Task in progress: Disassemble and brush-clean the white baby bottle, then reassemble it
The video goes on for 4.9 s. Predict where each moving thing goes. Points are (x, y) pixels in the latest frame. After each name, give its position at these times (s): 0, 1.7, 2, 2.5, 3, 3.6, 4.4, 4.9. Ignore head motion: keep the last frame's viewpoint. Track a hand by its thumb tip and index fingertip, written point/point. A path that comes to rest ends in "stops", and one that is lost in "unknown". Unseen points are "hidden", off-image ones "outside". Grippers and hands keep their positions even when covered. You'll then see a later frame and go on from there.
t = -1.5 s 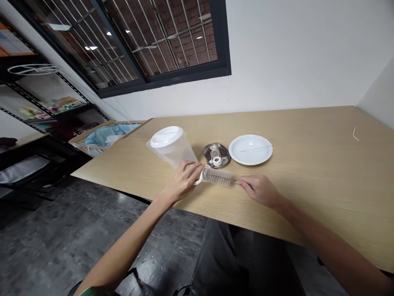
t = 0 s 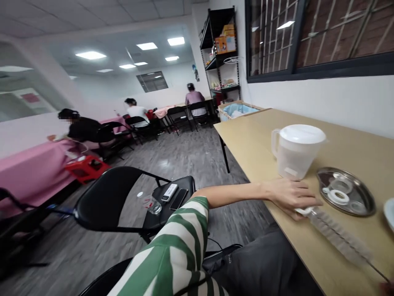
clear baby bottle with white handles: (303, 209) (321, 218) (316, 213) (321, 213) (311, 215) (331, 202) outside outside
left hand: (312, 218)/(321, 206) (327, 230)/(339, 216) (317, 229)/(332, 225) (324, 229)/(335, 221) (312, 231)/(320, 224) (343, 224)/(339, 192) outside outside

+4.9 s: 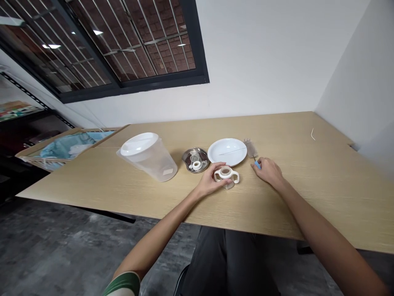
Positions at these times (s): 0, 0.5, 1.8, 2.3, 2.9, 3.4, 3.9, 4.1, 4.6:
clear baby bottle with white handles: (227, 176) (226, 176) (201, 133) (222, 144) (219, 146) (214, 143) (225, 179) (227, 179) (228, 180)
left hand: (231, 181)/(226, 165) (224, 184)/(215, 163) (209, 145)/(206, 132) (219, 146)/(222, 141) (216, 149)/(221, 144) (220, 152)/(213, 133) (229, 187)/(223, 167) (229, 188)/(222, 165) (195, 148)/(192, 148)
right hand: (253, 164)/(258, 166) (255, 159)/(260, 162) (262, 158)/(263, 160) (265, 156)/(265, 158) (264, 157)/(264, 159) (264, 157)/(264, 159) (262, 159)/(262, 161) stops

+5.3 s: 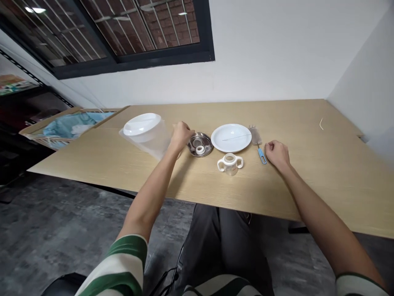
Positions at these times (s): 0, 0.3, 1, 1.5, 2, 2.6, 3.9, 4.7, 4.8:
thin weighted bottle straw: (195, 141) (202, 136) (226, 151) (230, 160) (230, 168) stops
left hand: (193, 132)/(190, 132) (198, 119)/(193, 117) (229, 134)/(224, 134) (234, 155)/(232, 149) (202, 136)/(205, 135) (202, 148)/(205, 144) (198, 149)/(203, 147) (206, 145)/(209, 142) (206, 146)/(209, 143)

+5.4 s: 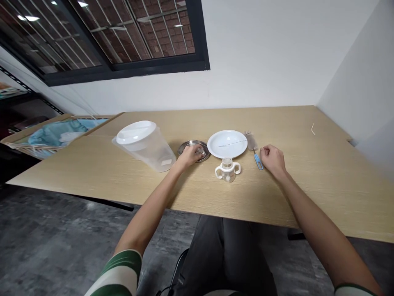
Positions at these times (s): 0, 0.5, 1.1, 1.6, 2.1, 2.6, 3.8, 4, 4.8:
white screw collar ring: (199, 152) (217, 138) (216, 132) (207, 128) (208, 129) (210, 130) (203, 129) (202, 129) (223, 152)
clear silicone nipple: hidden (221, 136) (222, 129) (219, 128) (213, 129) (213, 131) (206, 131) (206, 130) (228, 149)
left hand: (202, 154)/(202, 149) (224, 142)/(222, 134) (223, 136)/(215, 120) (206, 129)/(208, 125) (209, 131)/(210, 130) (209, 131)/(211, 130) (204, 130)/(208, 129) (204, 129)/(208, 129) (219, 156)/(224, 135)
right hand: (262, 149)/(261, 152) (238, 140)/(239, 135) (219, 126)/(220, 125) (214, 131)/(219, 126) (211, 133)/(208, 122) (214, 130)/(212, 128) (206, 125)/(209, 124) (208, 126)/(211, 121) (224, 157)/(230, 147)

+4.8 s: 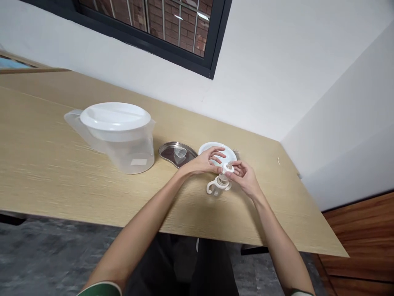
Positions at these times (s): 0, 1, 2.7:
white screw collar ring: (228, 169) (225, 179) (223, 183)
clear silicone nipple: (230, 166) (226, 176) hidden
left hand: (223, 172)/(225, 151) (224, 192)/(231, 172) (226, 197)/(224, 176)
right hand: (226, 174)/(231, 164) (226, 188)/(217, 177) (205, 180)/(220, 178)

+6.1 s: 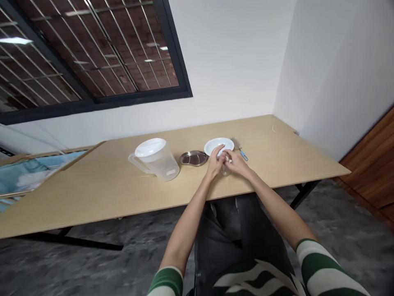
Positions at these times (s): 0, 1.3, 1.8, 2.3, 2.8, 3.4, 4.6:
clear plastic bottle cap: (225, 155) (224, 157) (224, 157) (224, 154) (229, 136) (221, 147) (216, 147)
left hand: (224, 154)/(224, 147) (231, 167)/(219, 153) (229, 165)/(225, 163) (231, 165)/(225, 160) (230, 164)/(225, 159) (230, 165)/(224, 159) (231, 168)/(225, 159)
right hand: (224, 159)/(221, 153) (235, 169)/(240, 161) (216, 159)/(225, 153) (219, 157)/(224, 157) (226, 138)/(228, 134) (218, 147)/(221, 145) (220, 161)/(227, 158)

